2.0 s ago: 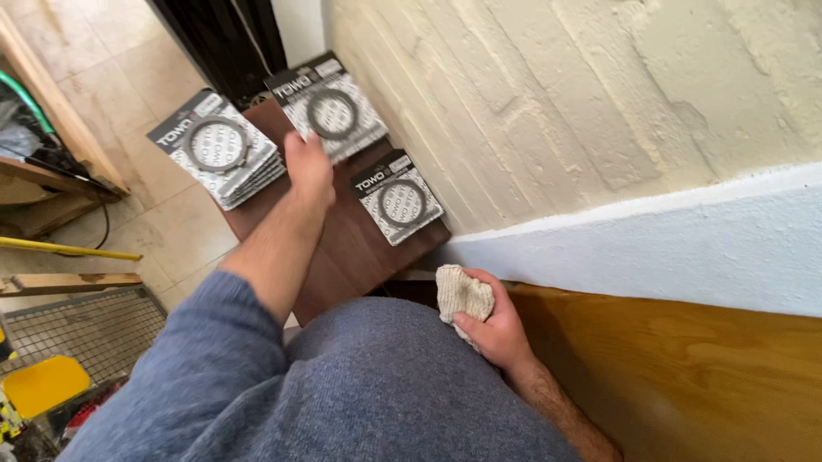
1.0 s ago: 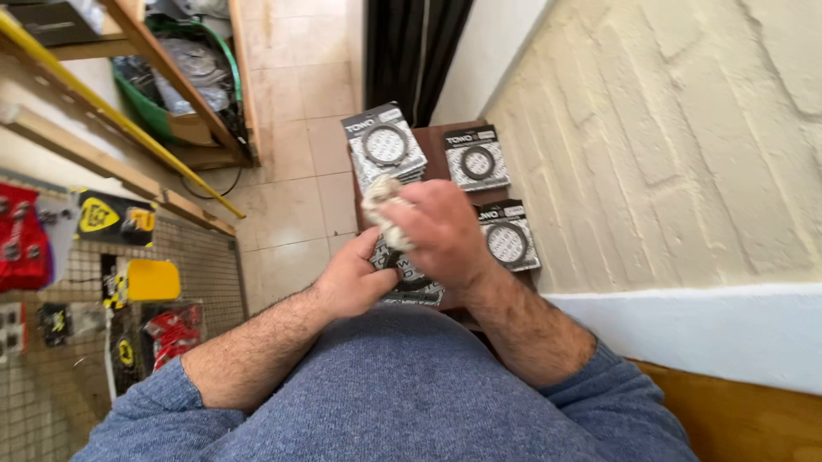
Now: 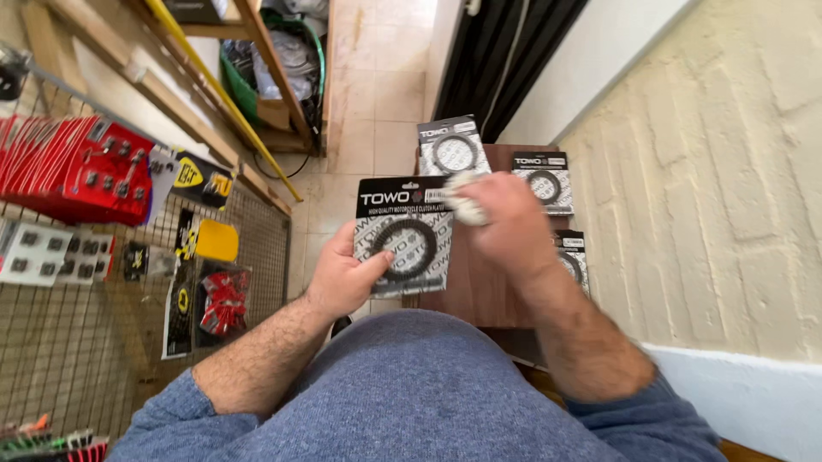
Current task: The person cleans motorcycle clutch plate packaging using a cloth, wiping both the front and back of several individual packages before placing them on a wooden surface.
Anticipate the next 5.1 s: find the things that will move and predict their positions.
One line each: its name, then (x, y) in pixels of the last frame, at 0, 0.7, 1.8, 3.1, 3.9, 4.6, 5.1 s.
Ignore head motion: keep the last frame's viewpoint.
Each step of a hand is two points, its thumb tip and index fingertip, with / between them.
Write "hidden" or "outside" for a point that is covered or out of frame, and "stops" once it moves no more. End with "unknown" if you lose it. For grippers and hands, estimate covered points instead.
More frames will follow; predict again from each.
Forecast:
off-white knitted cloth: (462, 199) (415, 238) (441, 236) (347, 261) (738, 291) (668, 408) (650, 400)
TOWO package with dark clutch ring: (403, 237) (405, 221) (370, 186) (403, 279) (492, 268) (560, 268) (559, 269)
left hand: (394, 258)/(388, 226) (371, 217)/(389, 209) (327, 195)/(340, 195) (412, 207)/(385, 209) (483, 259)/(478, 248) (545, 281)/(524, 263) (547, 244)/(516, 250)
right hand: (475, 211)/(456, 194) (418, 240)/(429, 234) (440, 247)/(436, 232) (357, 260)/(345, 220) (772, 298)/(728, 279) (693, 415)/(667, 395) (664, 399)/(645, 386)

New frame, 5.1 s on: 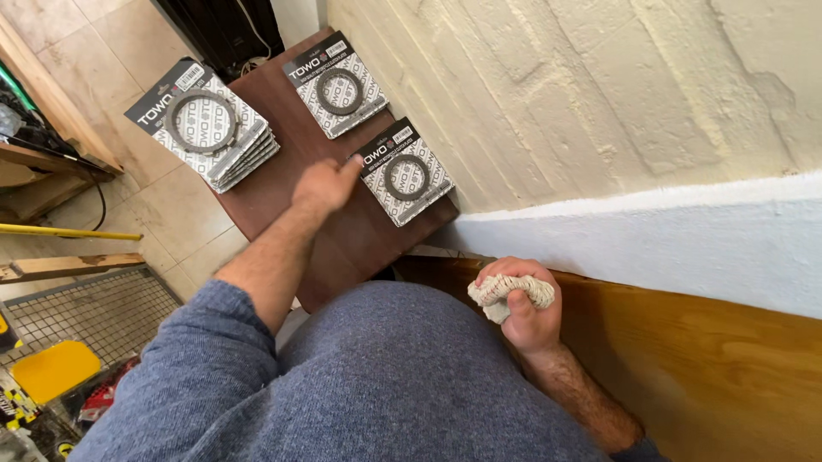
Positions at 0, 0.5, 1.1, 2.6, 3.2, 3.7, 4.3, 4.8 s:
off-white knitted cloth: (509, 294) (509, 294) (499, 285) (135, 358) (180, 340) (169, 336) (225, 256) (140, 350)
TOWO package with dark clutch ring: (335, 85) (335, 79) (319, 75) (137, 304) (134, 304) (133, 298) (53, 320) (185, 342)
left hand: (366, 161)/(347, 181) (328, 104)/(309, 106) (287, 105)/(295, 107) (74, 337)/(110, 302) (89, 325)/(130, 311) (84, 320)/(122, 305) (0, 364)/(38, 318) (146, 294)/(193, 273)
right hand: (517, 291)/(502, 277) (511, 292)/(502, 278) (519, 284)/(494, 264) (156, 364)/(117, 345) (201, 346)/(175, 332) (189, 334)/(167, 320) (250, 274)/(215, 263) (158, 374)/(123, 322)

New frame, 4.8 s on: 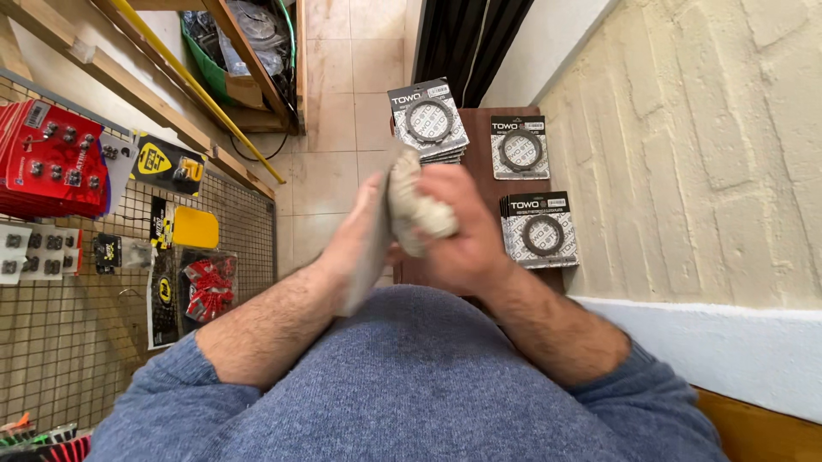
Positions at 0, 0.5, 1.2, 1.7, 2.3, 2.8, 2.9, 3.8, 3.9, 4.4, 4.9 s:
off-white knitted cloth: (416, 205) (312, 239) (483, 87) (418, 195) (548, 170) (466, 264) (489, 286) (584, 358) (585, 357) (580, 349) (589, 362)
TOWO package with dark clutch ring: (371, 241) (383, 240) (371, 242) (370, 241) (381, 198) (445, 189) (466, 201) (543, 235) stops
left hand: (371, 197)/(401, 203) (379, 205)/(409, 207) (374, 217)/(431, 247) (361, 211)/(434, 210) (379, 188)/(423, 184) (446, 182)/(449, 180) (459, 193)/(455, 190) (523, 245)/(509, 225) (517, 243)/(501, 221) (502, 196)/(485, 189) (524, 150)/(498, 147)
right hand: (416, 225)/(418, 185) (331, 298)/(296, 249) (495, 90)/(477, 76) (402, 224)/(419, 164) (568, 176)/(541, 163) (451, 272)/(462, 242) (481, 291)/(493, 267) (594, 357)/(603, 344) (595, 357)/(603, 343) (588, 350)/(597, 338) (599, 363)/(608, 351)

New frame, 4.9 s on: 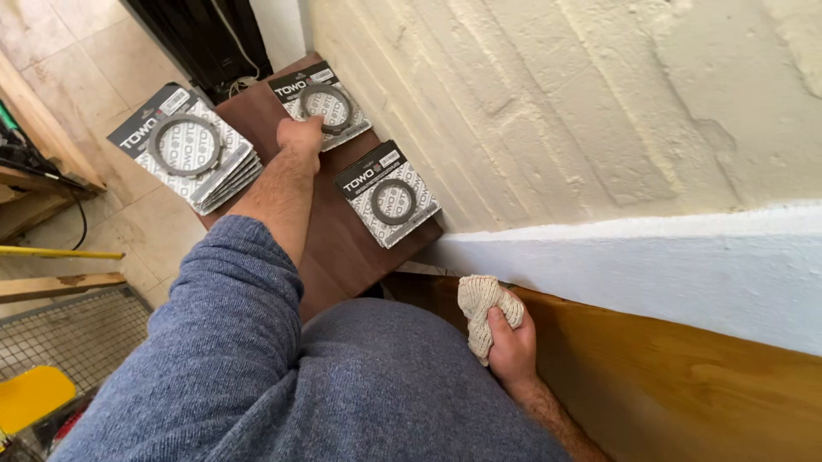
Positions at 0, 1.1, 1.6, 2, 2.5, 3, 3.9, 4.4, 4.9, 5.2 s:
off-white knitted cloth: (485, 311) (79, 402) (182, 203) outside (66, 440) (58, 418) outside (202, 382) (189, 249) (352, 192)
TOWO package with large grey clutch ring: (321, 105) (259, 276) (122, 401) (121, 400) (48, 415) (93, 356) (88, 318) (130, 332) (216, 352) (131, 365)
left hand: (322, 116)/(296, 122) (218, 355)/(204, 314) outside/(55, 420) (118, 454)/(66, 426) outside/(12, 413) outside/(62, 386) (29, 390)/(47, 366) (50, 380)/(69, 364) (124, 386)/(149, 387) (52, 402)/(76, 417)
right hand: (493, 309)/(497, 288) (138, 376)/(76, 387) (173, 203)/(158, 170) (30, 454)/outside (120, 420)/(45, 415) (82, 398)/(68, 385) outside (214, 386)/(182, 367) (213, 248)/(179, 241) (353, 192)/(344, 157)

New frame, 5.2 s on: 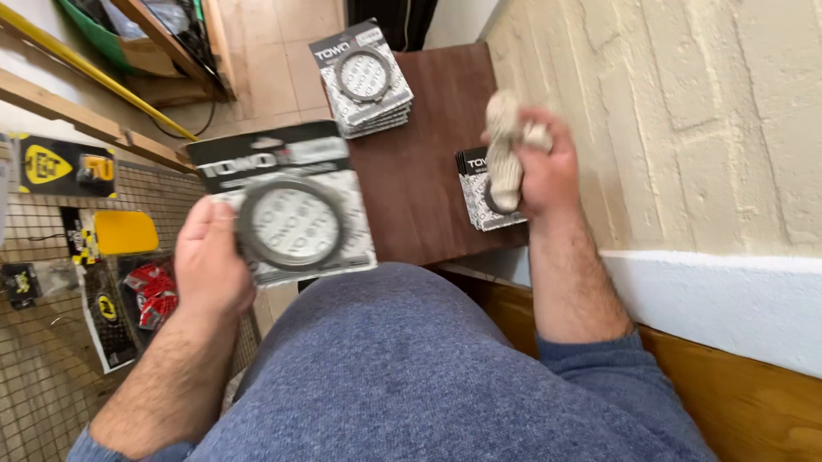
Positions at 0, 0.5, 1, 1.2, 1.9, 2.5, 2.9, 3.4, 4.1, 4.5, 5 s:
off-white knitted cloth: (510, 145) (462, 224) (481, 72) (476, 75) (485, 83) stops
TOWO package with large grey clutch ring: (285, 205) (317, 203) (271, 222) (246, 233) (259, 269) (161, 406) outside outside outside outside outside
left hand: (227, 204)/(238, 222) (291, 202)/(287, 191) (243, 228)/(237, 213) (215, 242)/(209, 230) (234, 303)/(224, 285) (169, 450)/(137, 440) outside outside outside outside outside
right hand: (511, 145)/(522, 111) (455, 215)/(467, 202) (478, 84)/(477, 57) (456, 102)/(464, 79) (296, 255)/(274, 233) (188, 374)/(143, 360) outside outside outside outside outside

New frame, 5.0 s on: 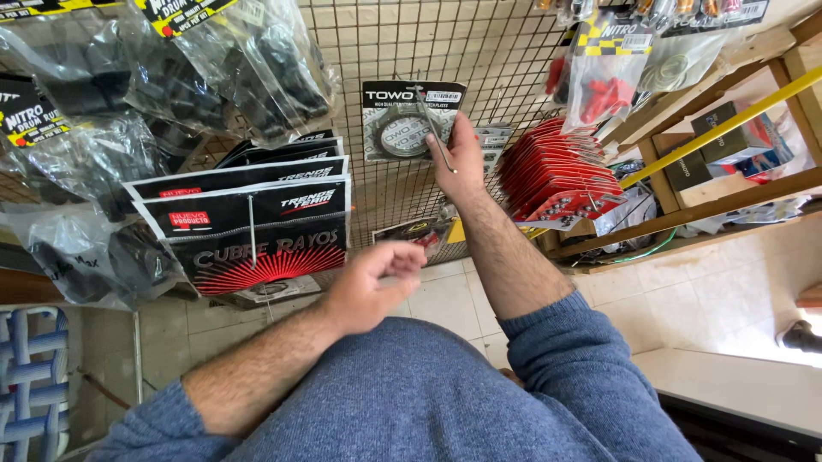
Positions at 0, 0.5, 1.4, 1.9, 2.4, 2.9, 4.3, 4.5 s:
TOWO package with dark clutch ring: outside outside outside outside outside outside (458, 214) (461, 210)
left hand: (417, 279)/(424, 252) (399, 289)/(410, 272) outside outside outside outside (436, 232)/(431, 208) (436, 230)/(431, 206)
right hand: (430, 136)/(442, 110) (447, 203)/(473, 176) outside outside outside outside (487, 228)/(505, 188) (487, 224)/(505, 183)

